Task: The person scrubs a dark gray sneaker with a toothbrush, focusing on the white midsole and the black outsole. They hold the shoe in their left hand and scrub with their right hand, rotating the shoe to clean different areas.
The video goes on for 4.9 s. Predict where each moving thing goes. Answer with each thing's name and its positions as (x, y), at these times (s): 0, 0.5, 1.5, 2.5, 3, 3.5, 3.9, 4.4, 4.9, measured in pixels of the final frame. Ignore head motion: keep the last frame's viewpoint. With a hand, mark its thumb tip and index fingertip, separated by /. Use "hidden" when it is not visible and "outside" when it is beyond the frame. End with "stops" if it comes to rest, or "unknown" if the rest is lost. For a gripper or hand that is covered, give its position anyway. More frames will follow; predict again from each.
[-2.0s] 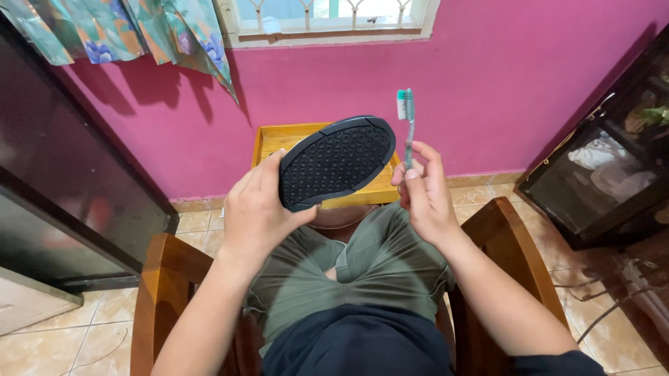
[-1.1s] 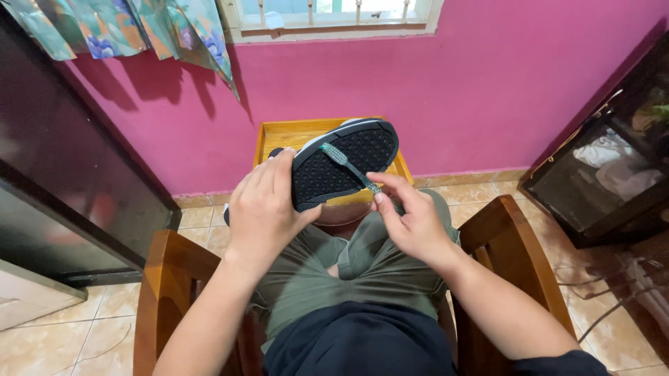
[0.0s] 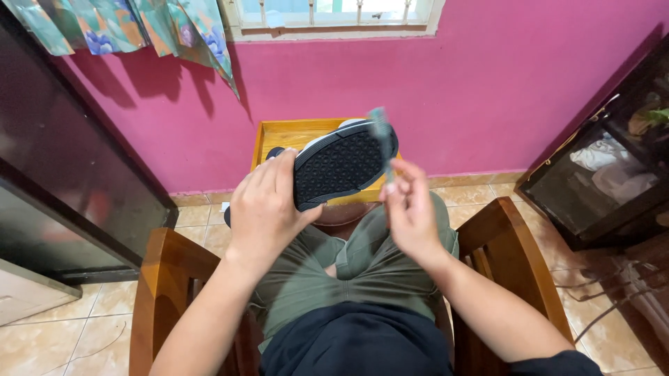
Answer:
dark gray sneaker with black outsole: (340, 165) (340, 164) (362, 184) (355, 182) (355, 182) (369, 183) (364, 186) (368, 190) (371, 193)
clear toothbrush with teal and white bristles: (388, 159) (359, 179) (463, 157) (487, 153) (484, 151) (484, 147) (470, 150) stops
left hand: (320, 196)/(292, 154) (320, 196)/(293, 154) (331, 229)/(318, 157) (322, 254)/(272, 156) (331, 252)/(273, 159) (342, 257)/(303, 163) (344, 262)/(305, 164) (346, 277)/(324, 174) (342, 290)/(329, 174)
right hand: (393, 187)/(394, 161) (372, 205)/(366, 178) (436, 175)/(417, 176) (470, 162)/(439, 190) (471, 162)/(428, 179) (474, 156)/(434, 158) (460, 157)/(426, 169) (457, 155)/(435, 181) (458, 152)/(436, 176)

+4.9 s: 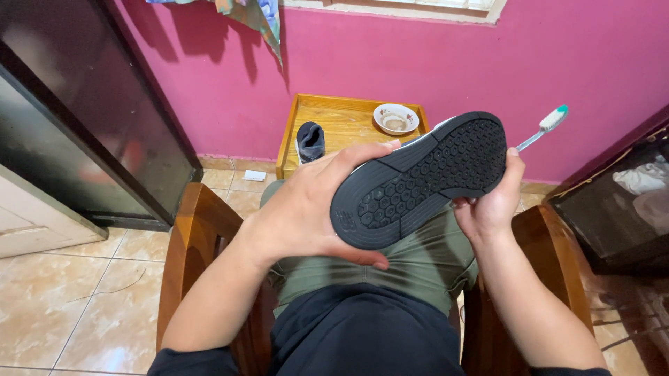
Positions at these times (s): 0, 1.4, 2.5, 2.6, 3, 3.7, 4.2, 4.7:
dark gray sneaker with black outsole: (419, 176) (395, 137) (392, 143) (391, 143) (388, 137) (393, 135) stops
clear toothbrush with teal and white bristles: (524, 145) (504, 139) (404, 181) (415, 166) (440, 182) (452, 147) (513, 116) (527, 136)
left hand: (386, 268)/(391, 148) (378, 204)/(324, 116) (389, 195)/(348, 123) (389, 196)/(346, 123) (386, 194)/(343, 120) (387, 199)/(333, 126) (388, 202)/(333, 128) (388, 205)/(331, 129)
right hand: (514, 149)/(485, 171) (508, 158)/(500, 142) (425, 197)/(417, 182) (434, 189)/(428, 169) (451, 204)/(454, 185) (460, 178)/(459, 152) (491, 157)/(492, 138) (498, 162)/(504, 151)

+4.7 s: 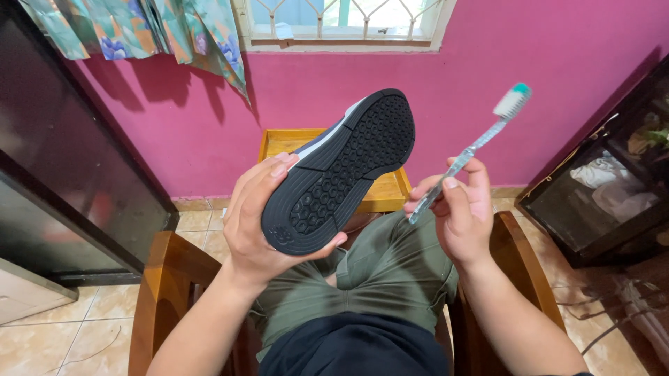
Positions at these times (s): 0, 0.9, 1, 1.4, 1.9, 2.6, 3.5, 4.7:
dark gray sneaker with black outsole: (341, 170) (353, 180) (354, 179) (354, 181) (349, 218) (347, 223) (342, 221) (332, 213)
clear toothbrush with teal and white bristles: (468, 154) (485, 148) (489, 152) (485, 157) (449, 195) (441, 197) (434, 190) (353, 229)
left hand: (346, 235)/(279, 172) (332, 251)/(275, 164) (323, 249)/(272, 160) (317, 250)/(272, 159) (319, 271)/(290, 201) (322, 279)/(294, 210) (327, 277)/(292, 216) (333, 261)/(297, 201)
right hand: (448, 179)/(451, 168) (463, 162)/(454, 138) (468, 164)/(457, 134) (457, 167)/(451, 136) (432, 207)/(427, 178) (428, 209)/(428, 180) (423, 207)/(423, 176) (373, 246)/(356, 231)

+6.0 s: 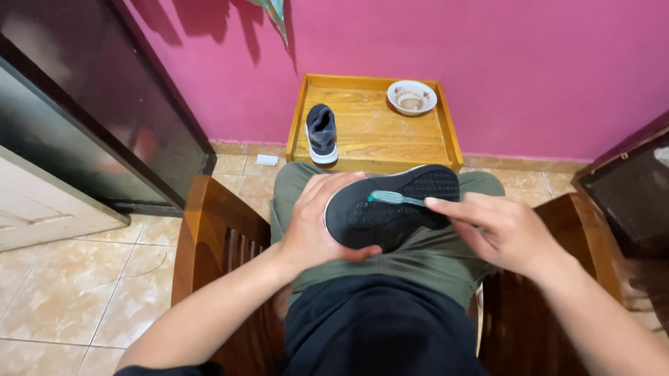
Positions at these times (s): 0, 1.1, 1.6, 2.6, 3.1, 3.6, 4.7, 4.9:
dark gray sneaker with black outsole: (390, 206) (390, 207) (391, 203) (385, 181) (385, 174) (379, 167) (380, 201) (379, 200)
clear toothbrush with teal and white bristles: (418, 203) (415, 208) (417, 199) (416, 184) (444, 171) (390, 218) (385, 235) (400, 198)
left hand: (381, 251)/(361, 178) (382, 249)/(363, 179) (384, 246)/(360, 173) (380, 235)/(343, 165) (378, 232)/(332, 163) (374, 225)/(323, 162) (386, 241)/(364, 176) (383, 242)/(361, 173)
right hand: (456, 218)/(431, 203) (451, 227)/(424, 209) (446, 216)/(424, 203) (430, 209)/(423, 196) (456, 199)/(455, 169) (405, 241)/(396, 217) (396, 245)/(384, 225) (420, 219)/(409, 198)

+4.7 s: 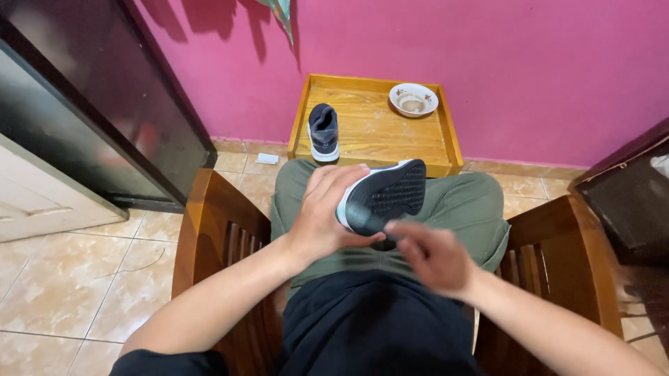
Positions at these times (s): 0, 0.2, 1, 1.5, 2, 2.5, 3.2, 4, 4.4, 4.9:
dark gray sneaker with black outsole: (383, 195) (382, 194) (381, 187) (384, 181) (380, 180) (386, 184) (385, 185) (386, 183) (373, 168) (377, 181)
clear toothbrush with teal and white bristles: (387, 230) (402, 194) (411, 187) (417, 174) (376, 226) (382, 218) (403, 188) (422, 176) (418, 189) (414, 198)
left hand: (388, 235)/(368, 170) (385, 236)/(364, 167) (384, 230)/(360, 160) (386, 225)/(357, 162) (383, 225)/(356, 162) (390, 236)/(360, 166) (388, 235)/(362, 167) (383, 237)/(353, 174) (370, 223)/(336, 163) (377, 233)/(356, 181)
right hand: (398, 240)/(386, 220) (421, 215)/(410, 194) (426, 206)/(419, 184) (433, 198)/(422, 179) (392, 238)/(379, 222) (403, 235)/(393, 228) (424, 211)/(414, 197) (435, 203)/(431, 184) (431, 209)/(425, 195) (429, 213)/(424, 201)

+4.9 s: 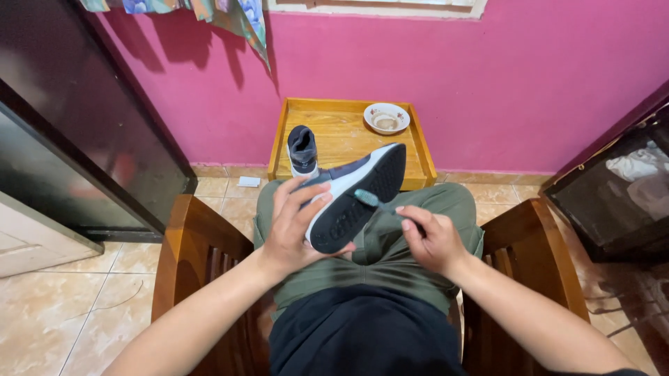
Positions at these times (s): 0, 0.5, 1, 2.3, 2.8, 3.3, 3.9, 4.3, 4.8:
dark gray sneaker with black outsole: (353, 195) (357, 199) (352, 192) (358, 191) (373, 192) (384, 192) (386, 202) (391, 210) (360, 161)
clear toothbrush with teal and white bristles: (392, 210) (407, 193) (415, 183) (422, 180) (487, 170) (501, 176) (500, 193) (504, 190) (439, 177)
left hand: (358, 246)/(333, 196) (356, 251)/(333, 204) (353, 245)/(322, 193) (354, 246)/(320, 199) (346, 247)/(305, 173) (330, 239)/(326, 172) (327, 234)/(331, 181) (350, 254)/(348, 190) (324, 219)/(310, 159)
right hand: (407, 223)/(401, 212) (420, 208)/(412, 196) (426, 198)/(422, 186) (427, 187)/(417, 179) (467, 181)/(460, 186) (475, 190)/(465, 194) (467, 209)/(461, 212) (467, 208)/(465, 209) (439, 198)/(427, 191)

